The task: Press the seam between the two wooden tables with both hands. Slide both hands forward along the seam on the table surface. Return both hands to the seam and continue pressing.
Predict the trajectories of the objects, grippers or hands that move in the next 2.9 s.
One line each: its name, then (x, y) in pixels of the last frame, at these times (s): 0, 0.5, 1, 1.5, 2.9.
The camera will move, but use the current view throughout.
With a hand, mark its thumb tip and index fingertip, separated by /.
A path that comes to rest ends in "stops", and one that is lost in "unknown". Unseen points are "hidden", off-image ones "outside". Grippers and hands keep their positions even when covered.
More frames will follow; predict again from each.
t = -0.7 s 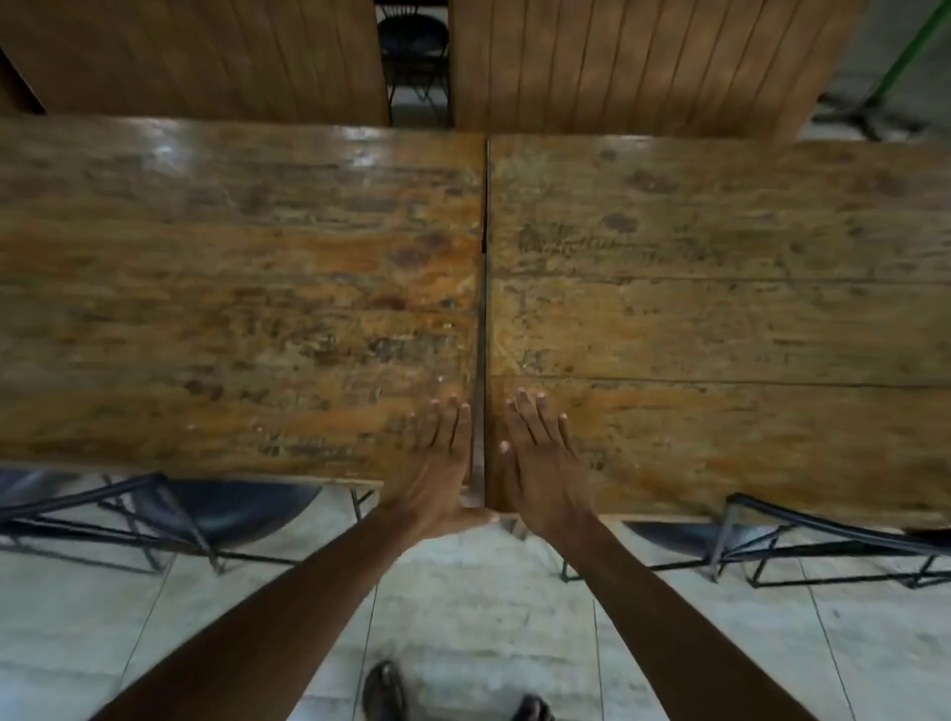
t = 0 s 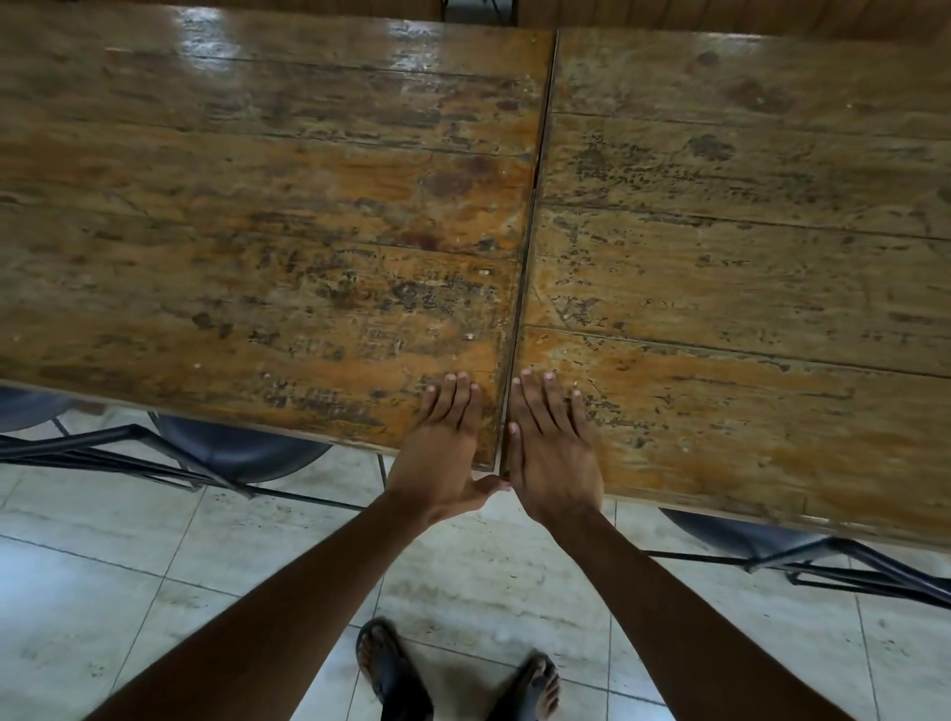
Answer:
left hand: (521, 475)/(472, 383) (513, 473)/(476, 377) (242, 375)/(207, 277) outside outside
right hand: (517, 425)/(525, 379) (509, 412)/(516, 363) (289, 358)/(309, 287) outside outside

